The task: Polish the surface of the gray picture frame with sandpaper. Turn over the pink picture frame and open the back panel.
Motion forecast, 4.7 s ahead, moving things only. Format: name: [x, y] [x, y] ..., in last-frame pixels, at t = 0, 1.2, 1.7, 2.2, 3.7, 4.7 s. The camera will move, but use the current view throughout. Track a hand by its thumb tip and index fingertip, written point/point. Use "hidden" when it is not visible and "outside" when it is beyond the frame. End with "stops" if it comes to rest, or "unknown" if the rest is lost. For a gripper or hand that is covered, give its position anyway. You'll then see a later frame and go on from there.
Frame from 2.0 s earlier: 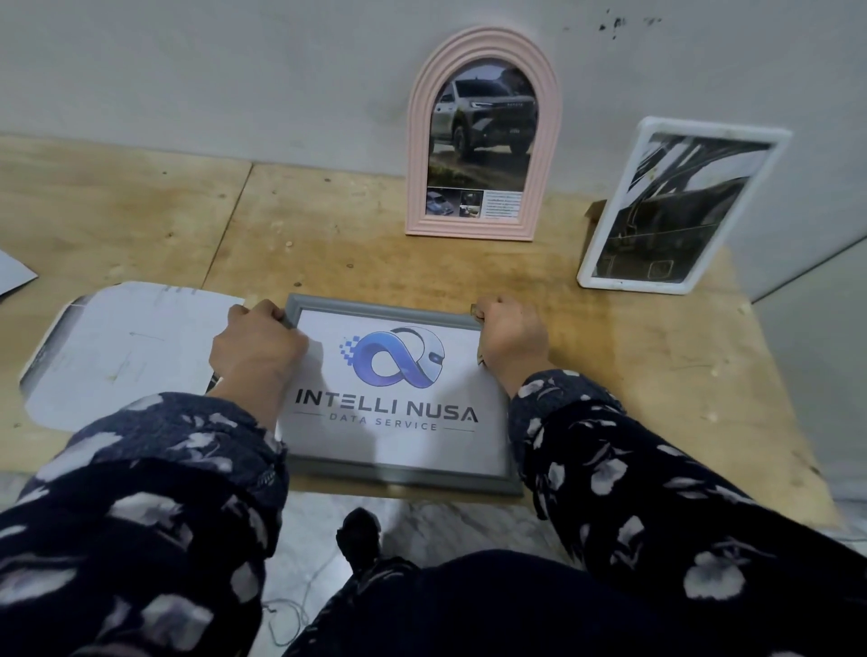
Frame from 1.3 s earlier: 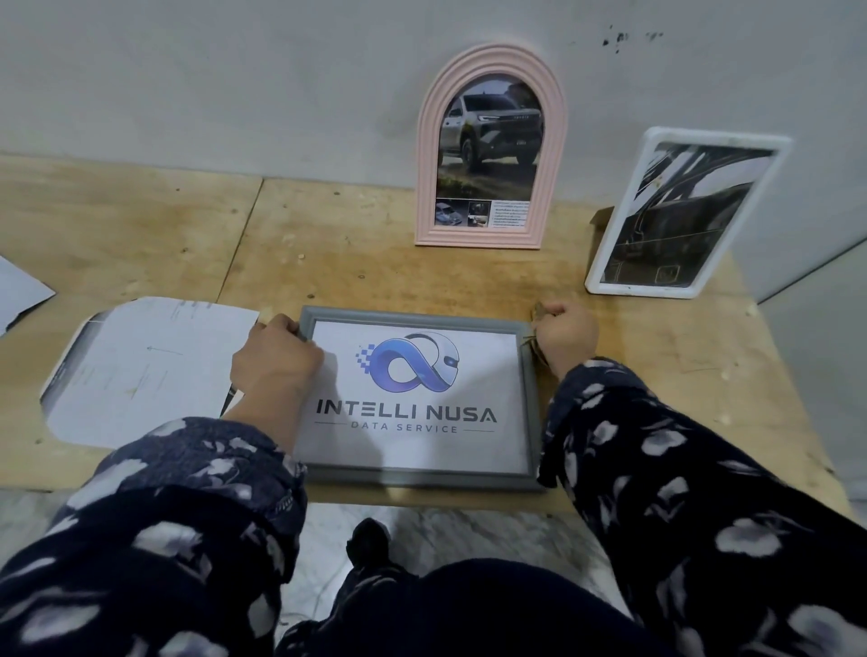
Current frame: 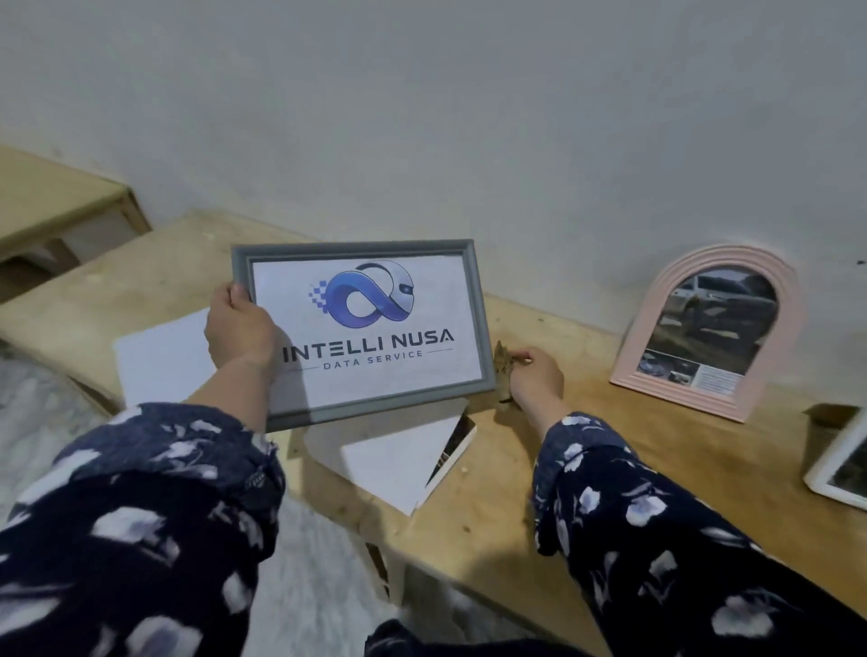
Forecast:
gray picture frame: [366, 331] [486, 272] [510, 287] [505, 280] stops
brown piece of sandpaper: [503, 371] [458, 366] stops
pink arched picture frame: [707, 333] [707, 333] [707, 333] [707, 333] [704, 382] [626, 511]
car brochure cutout with dashboard pictures on the back: [709, 333] [709, 333] [709, 333] [709, 333] [702, 381] hidden
left hand: [227, 289]/[240, 292] [396, 210]/[401, 208] [431, 226]/[437, 225] [475, 238]/[469, 214] [646, 280]/[613, 285] [561, 492]/[541, 478]
right hand: [524, 366]/[508, 350] [591, 300]/[585, 283] [600, 319]/[601, 309] [603, 326]/[612, 313] [800, 360]/[777, 334] [653, 580]/[655, 535]

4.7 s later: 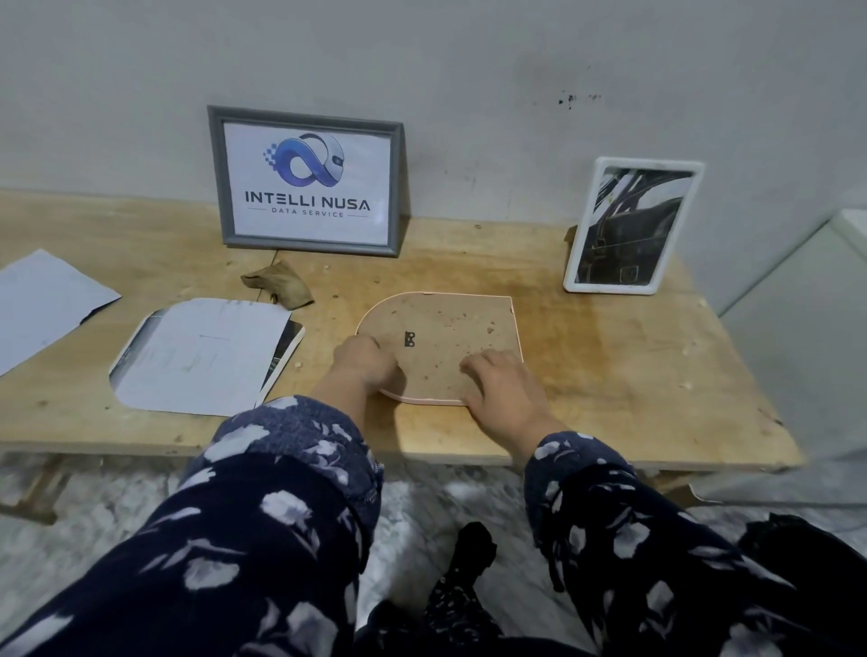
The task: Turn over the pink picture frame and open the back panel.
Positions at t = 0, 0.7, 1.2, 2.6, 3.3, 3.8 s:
pink arched picture frame: [439, 348] [439, 346] [443, 347] [447, 368] stops
brown arched back panel: [439, 348] [441, 343] [444, 342] [462, 303] [682, 352] [682, 361]
left hand: [386, 353]/[374, 351] [396, 353]/[361, 342] [395, 326]/[365, 339] [394, 301]/[355, 290] [618, 386]/[568, 343] [614, 386]/[583, 363]
right hand: [464, 388]/[463, 357] [494, 403]/[509, 367] [498, 406]/[508, 368] [509, 361]/[516, 313] [708, 403]/[716, 359] [713, 399]/[696, 368]

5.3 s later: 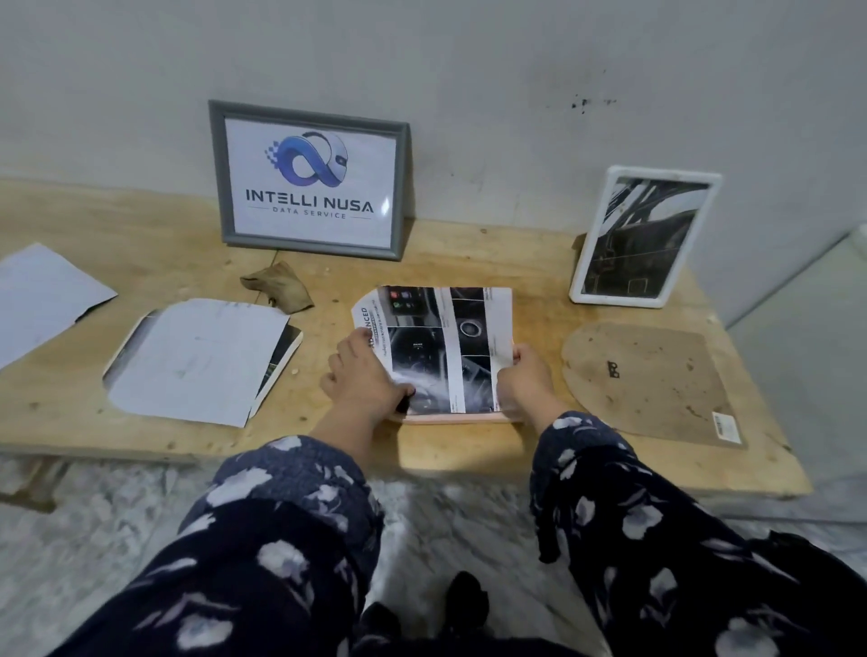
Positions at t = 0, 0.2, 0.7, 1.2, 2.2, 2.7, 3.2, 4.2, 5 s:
car brochure cutout with dashboard pictures on the back: [439, 350] [418, 306] [192, 311] [35, 339] [13, 324] [30, 311] stops
truck photo cutout with white back: [198, 360] [198, 360] [198, 360] [198, 360] [198, 360] [132, 344] [143, 334] [450, 344] [442, 360]
left hand: [410, 382]/[365, 331] [367, 332]/[341, 302] [131, 356]/[71, 335] outside [53, 317]/[38, 300] [170, 338]/[146, 309] [154, 318]/[128, 290] [389, 312]/[366, 295] [396, 363]/[386, 347]
right hand: [512, 373]/[498, 361] [489, 338]/[485, 315] [266, 302]/[256, 282] [78, 305]/[67, 284] [161, 293]/[155, 288] [255, 340]/[282, 309] [262, 323]/[275, 297] [505, 306]/[512, 286] [496, 353]/[495, 326]

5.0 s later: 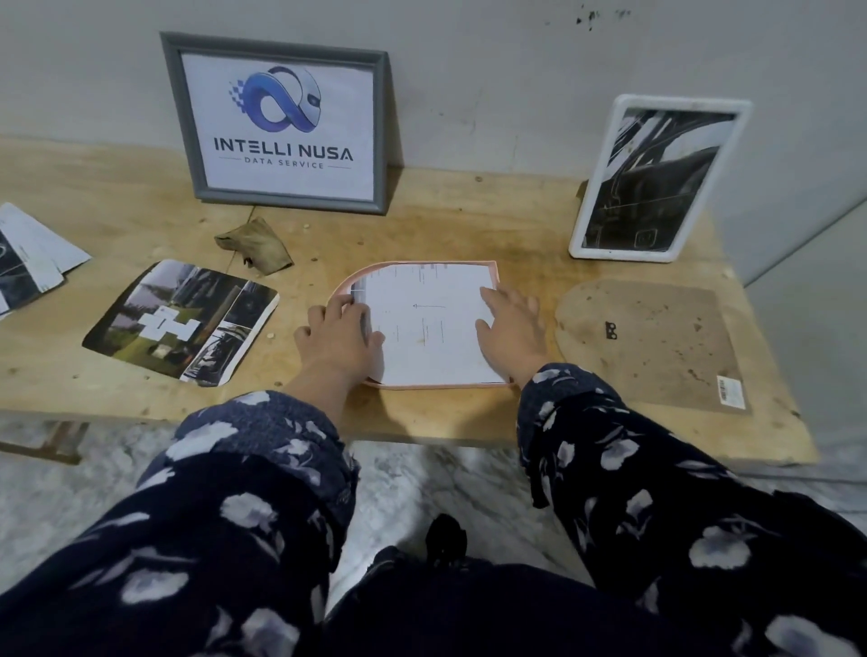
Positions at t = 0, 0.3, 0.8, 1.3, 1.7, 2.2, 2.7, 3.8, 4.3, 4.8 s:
brown arched back panel: [650, 343] [650, 343] [684, 344] [686, 342] [574, 300] [430, 307] [420, 318] [430, 321] [429, 315] [428, 312]
left hand: [376, 327]/[366, 310] [429, 316]/[426, 294] [582, 339]/[563, 316] [600, 355]/[550, 326] [497, 311]/[446, 272] [368, 323]/[316, 283] [374, 348]/[330, 312] [382, 354]/[352, 298] [406, 354]/[370, 286] [403, 353]/[397, 267]
right hand: [484, 316]/[484, 287] [533, 345]/[535, 317] [716, 378]/[721, 346] [732, 374]/[735, 349] [619, 327]/[617, 301] [502, 324]/[503, 297] [497, 339]/[496, 311] [507, 343]/[478, 284] [505, 336]/[469, 273] [494, 325]/[455, 268]

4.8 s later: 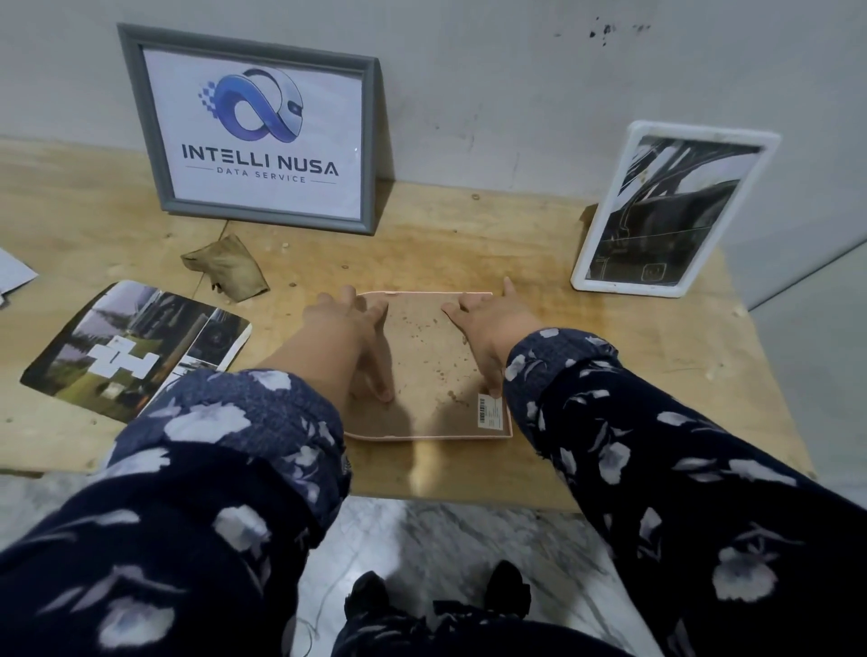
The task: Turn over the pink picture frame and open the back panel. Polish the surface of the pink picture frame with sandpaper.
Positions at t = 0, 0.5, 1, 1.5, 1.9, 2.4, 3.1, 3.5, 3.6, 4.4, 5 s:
brown piece of sandpaper: [228, 267] [228, 267] [228, 267] [228, 267] [228, 267] [228, 267] [228, 267] [215, 262] [212, 263] [341, 221] [407, 204]
pink arched picture frame: [415, 364] [415, 364] [405, 370] [380, 298] [422, 223] [432, 297] [429, 294] [429, 294] [429, 294] [429, 294] [420, 302]
brown arched back panel: [415, 364] [405, 363] [406, 367] [370, 278] hidden hidden hidden hidden hidden hidden hidden
truck photo cutout with white back: hidden hidden hidden hidden [416, 219] [430, 291] [435, 285] [435, 285] [435, 285] [435, 285] [416, 303]
left hand: [386, 399]/[383, 298] [382, 392]/[361, 316] [389, 392]/[363, 336] [278, 290]/[283, 297] [309, 204]/[336, 244] [355, 267]/[349, 291] [252, 294]/[229, 280] [187, 306]/[191, 286] [184, 304]/[189, 285] [292, 298]/[279, 265] [388, 364]/[348, 298]
right hand: [487, 367]/[446, 300] [473, 381]/[447, 322] [419, 432]/[427, 434] [401, 298]/[404, 297] [495, 198]/[469, 211] [502, 303]/[491, 289] [377, 286]/[366, 265] [227, 263]/[192, 249] [206, 272]/[191, 272] [309, 227]/[320, 219] [408, 216]/[406, 203]

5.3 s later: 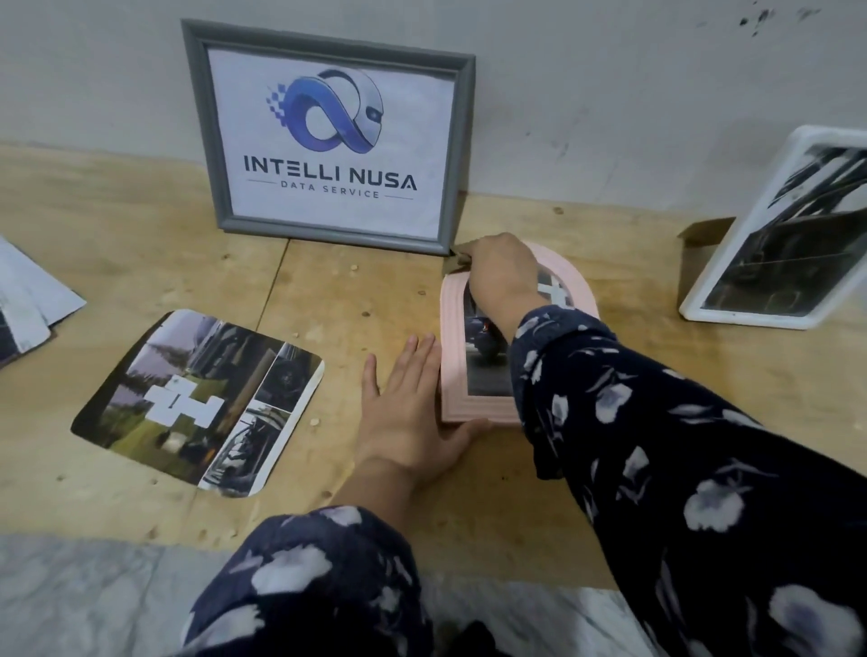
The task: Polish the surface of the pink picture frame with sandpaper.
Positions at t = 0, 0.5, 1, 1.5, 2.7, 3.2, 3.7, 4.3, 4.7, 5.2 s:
gray picture frame: [332, 142] [332, 142] [332, 142] [332, 142] [332, 142] [332, 142] [315, 235] [315, 110] [327, 100] [323, 102]
brown piece of sandpaper: [459, 257] [440, 360] [481, 297] [498, 257] [589, 430] hidden hidden hidden hidden hidden
truck photo cutout with white back: [499, 339] [525, 327] [521, 342] [517, 333] [520, 317] stops
left hand: [489, 411]/[436, 332] [489, 413]/[417, 324] [492, 418]/[455, 334] [490, 413]/[452, 335] [470, 428]/[444, 353] [277, 269]/[250, 233] [240, 206]/[203, 210] [217, 80]/[190, 100] [237, 77]/[205, 89] [350, 157]/[297, 138]
right hand: [491, 261]/[470, 251] [464, 350]/[434, 350] [512, 304]/[482, 296] [523, 257]/[495, 250] [606, 447]/[589, 435] [421, 286]/[417, 256] [400, 232]/[430, 223] [457, 80]/[476, 83] [448, 92]/[471, 89] [476, 211]/[492, 174]

